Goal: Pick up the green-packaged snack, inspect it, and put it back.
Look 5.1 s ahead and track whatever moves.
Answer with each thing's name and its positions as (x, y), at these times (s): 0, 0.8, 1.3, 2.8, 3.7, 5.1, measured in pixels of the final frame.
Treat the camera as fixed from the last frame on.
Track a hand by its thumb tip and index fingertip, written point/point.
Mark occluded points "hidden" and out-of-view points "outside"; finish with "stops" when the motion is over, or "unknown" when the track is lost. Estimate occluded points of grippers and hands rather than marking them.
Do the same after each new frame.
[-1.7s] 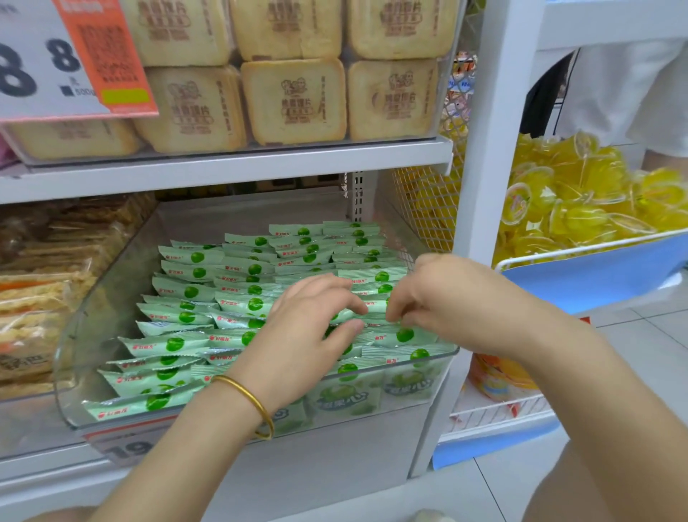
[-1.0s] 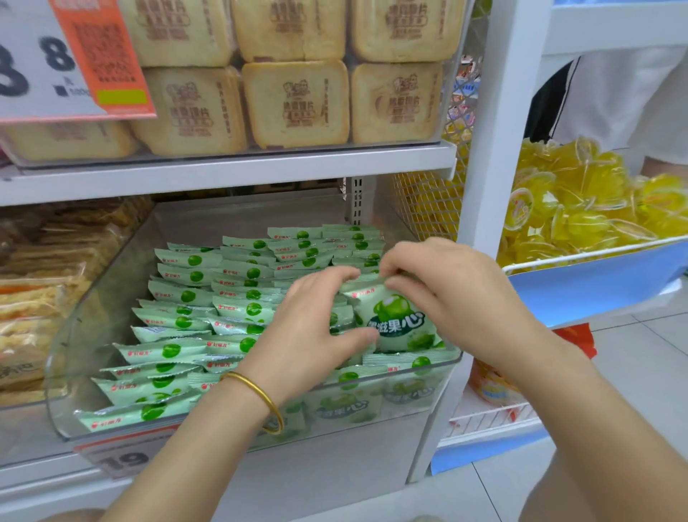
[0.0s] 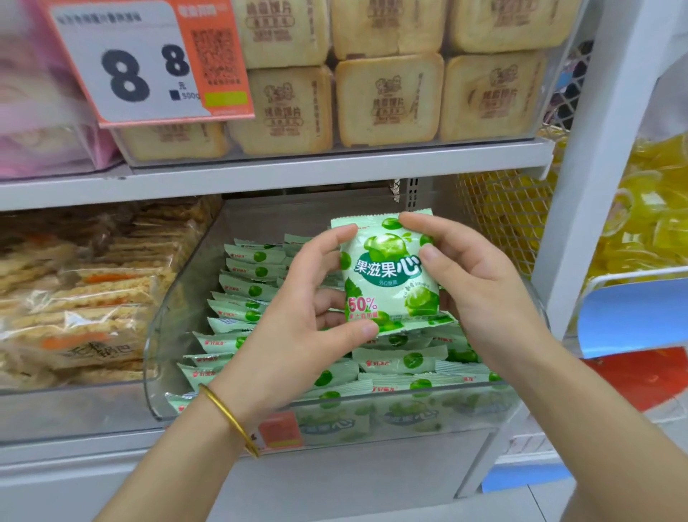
green apple candy packet: (387, 273) (398, 264) (402, 269) (497, 308) (472, 346) (468, 355)
left hand: (382, 331)/(369, 225) (415, 321)/(387, 257) (369, 283)/(370, 231) (428, 324)/(435, 294) (432, 322)/(439, 302) (391, 246)/(404, 243)
right hand: (417, 251)/(399, 220) (417, 261)/(435, 201) (417, 258)/(434, 199) (497, 284)/(502, 268) (461, 326)/(457, 306) (451, 253)/(444, 189)

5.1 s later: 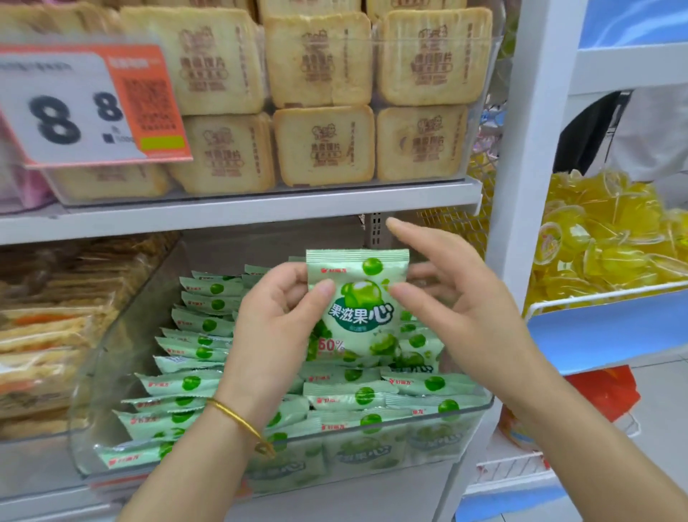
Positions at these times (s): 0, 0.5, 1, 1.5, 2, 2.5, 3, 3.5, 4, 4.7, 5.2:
green apple candy packet: (358, 307) (313, 305) (319, 308) (290, 278) (295, 298) (301, 300) (315, 303) (413, 329) (432, 352) (411, 365) (415, 370)
left hand: (336, 280)/(347, 277) (312, 343)/(305, 282) (313, 338)/(298, 266) (293, 310)/(299, 281) (311, 334)/(306, 275) (313, 339)/(308, 265) (281, 311)/(312, 294) (355, 333)/(356, 295) (373, 349)/(381, 296) (368, 333)/(381, 320) (393, 344)/(392, 311)
right hand: (391, 287)/(380, 227) (351, 286)/(337, 257) (354, 287)/(344, 260) (337, 284)/(348, 229) (334, 304)/(332, 254) (349, 303)/(342, 256) (355, 306)/(360, 237) (410, 299)/(415, 285) (405, 316)/(404, 301) (409, 336)/(391, 328) (391, 350)/(391, 338)

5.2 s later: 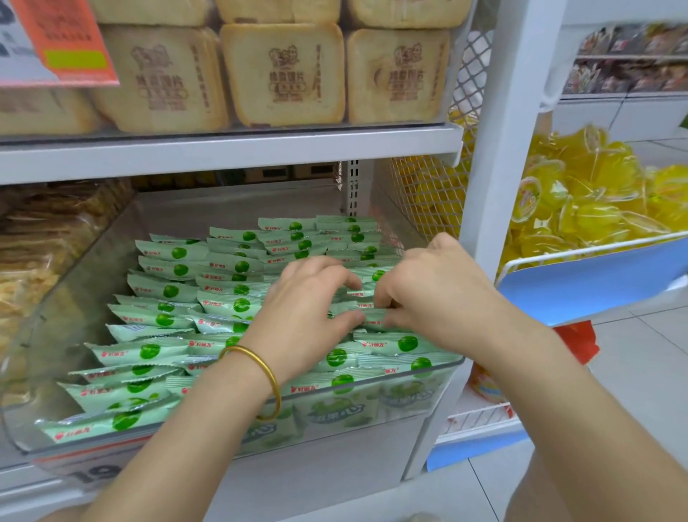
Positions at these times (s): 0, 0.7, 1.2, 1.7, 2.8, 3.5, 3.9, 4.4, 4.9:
green apple candy packet: hidden (380, 309) (364, 255) (282, 277) (296, 284) (270, 243) (267, 251) (280, 250) (386, 256)
left hand: (367, 305)/(367, 272) (359, 302)/(353, 264) (346, 268)/(353, 254) (270, 280)/(255, 210) (289, 334)/(279, 213) (260, 271)/(265, 247) (271, 288)/(259, 241) (266, 266)/(264, 231) (315, 256)/(327, 253)
right hand: (365, 311)/(366, 299) (360, 295)/(360, 280) (365, 225)/(357, 216) (315, 246)/(293, 215) (333, 247)/(311, 224) (331, 260)/(312, 222) (312, 265)/(308, 246) (347, 254)/(339, 196) (389, 248)/(393, 221)

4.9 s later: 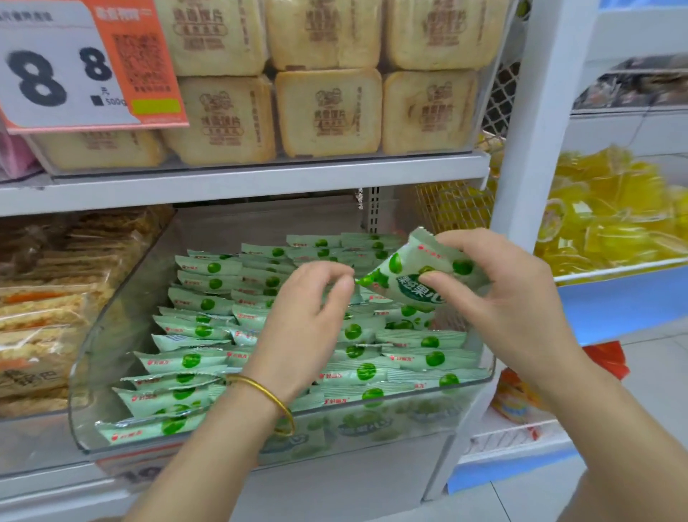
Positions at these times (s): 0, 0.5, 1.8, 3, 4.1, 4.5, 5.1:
green apple candy packet: (419, 277) (417, 311) hidden (411, 324) stops
green apple candy packet: hidden hidden hidden (385, 269) (317, 285) (330, 283) (331, 273)
left hand: (346, 274)/(357, 271) (353, 314)/(378, 283) (338, 304)/(369, 276) (370, 265)/(368, 268) (301, 319)/(273, 228) (310, 330)/(287, 226) (331, 326)/(307, 251)
right hand: (419, 268)/(421, 242) (399, 289)/(397, 271) (422, 325)/(396, 327) (396, 235)/(390, 230) (354, 271)/(327, 247) (371, 274)/(342, 249) (357, 275)/(349, 240)

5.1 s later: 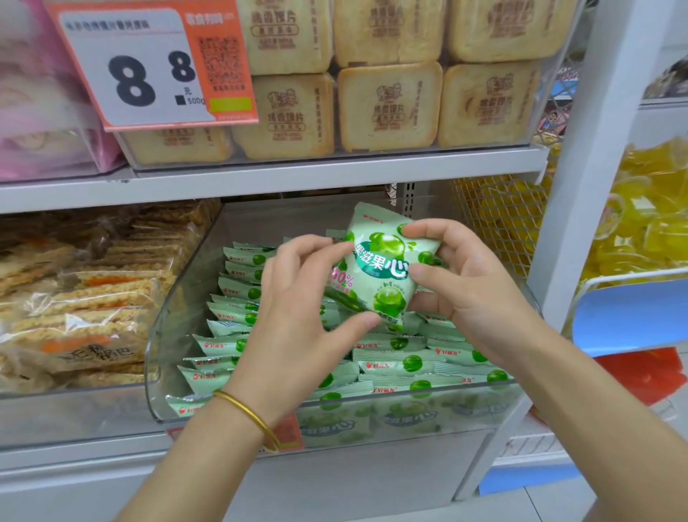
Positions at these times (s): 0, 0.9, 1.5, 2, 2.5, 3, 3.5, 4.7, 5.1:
green apple candy packet: (382, 266) (383, 271) (383, 270) (470, 270) (438, 294) (437, 292) (432, 292) (450, 300) (450, 300)
green apple candy packet: hidden hidden hidden hidden hidden hidden hidden (434, 269) (409, 258)
left hand: (384, 317)/(359, 244) (367, 289)/(356, 245) (350, 265)/(322, 227) (395, 281)/(404, 272) (399, 299)/(406, 292) (399, 295)/(407, 287) (401, 296)/(407, 286) (403, 279)/(401, 260) (387, 265)/(397, 240)
right hand: (406, 268)/(400, 234) (407, 258)/(399, 239) (444, 250)/(427, 211) (471, 256)/(465, 233) (446, 282)/(423, 266) (434, 312)/(421, 295) (444, 301)/(441, 287) (435, 242)/(435, 245) (435, 245)/(431, 216)

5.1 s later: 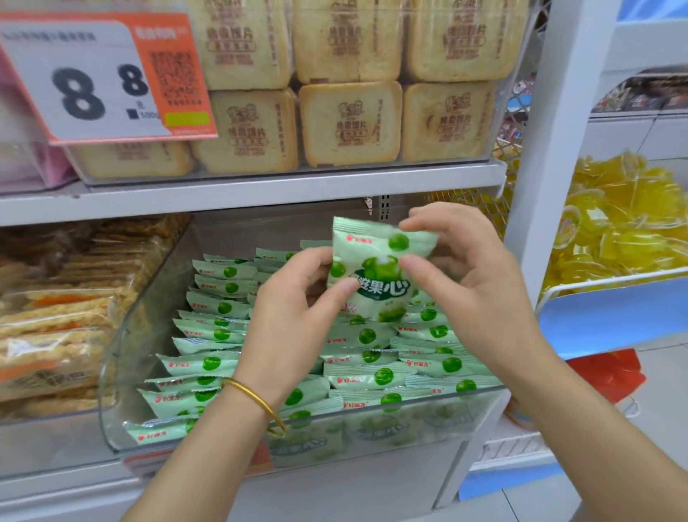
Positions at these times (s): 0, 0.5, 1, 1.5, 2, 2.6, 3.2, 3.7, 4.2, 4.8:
green apple candy packet: (376, 271) (354, 279) (356, 280) (357, 288) (359, 282) (366, 276) (414, 280) (401, 289) hidden hidden
left hand: (355, 278)/(364, 254) (340, 322)/(322, 219) (339, 323)/(326, 223) (343, 322)/(343, 273) (354, 312)/(313, 221) (318, 262)/(319, 254) (360, 299)/(370, 291) (358, 298)/(369, 293) (359, 295)/(368, 280) (384, 297)/(395, 290)
right hand: (401, 259)/(396, 230) (375, 308)/(367, 230) (386, 290)/(373, 230) (396, 250)/(380, 249) (378, 284)/(382, 218) (404, 276)/(386, 241) (438, 292)/(433, 282) (447, 288)/(423, 289) (385, 314)/(387, 306) (417, 291)/(391, 285)

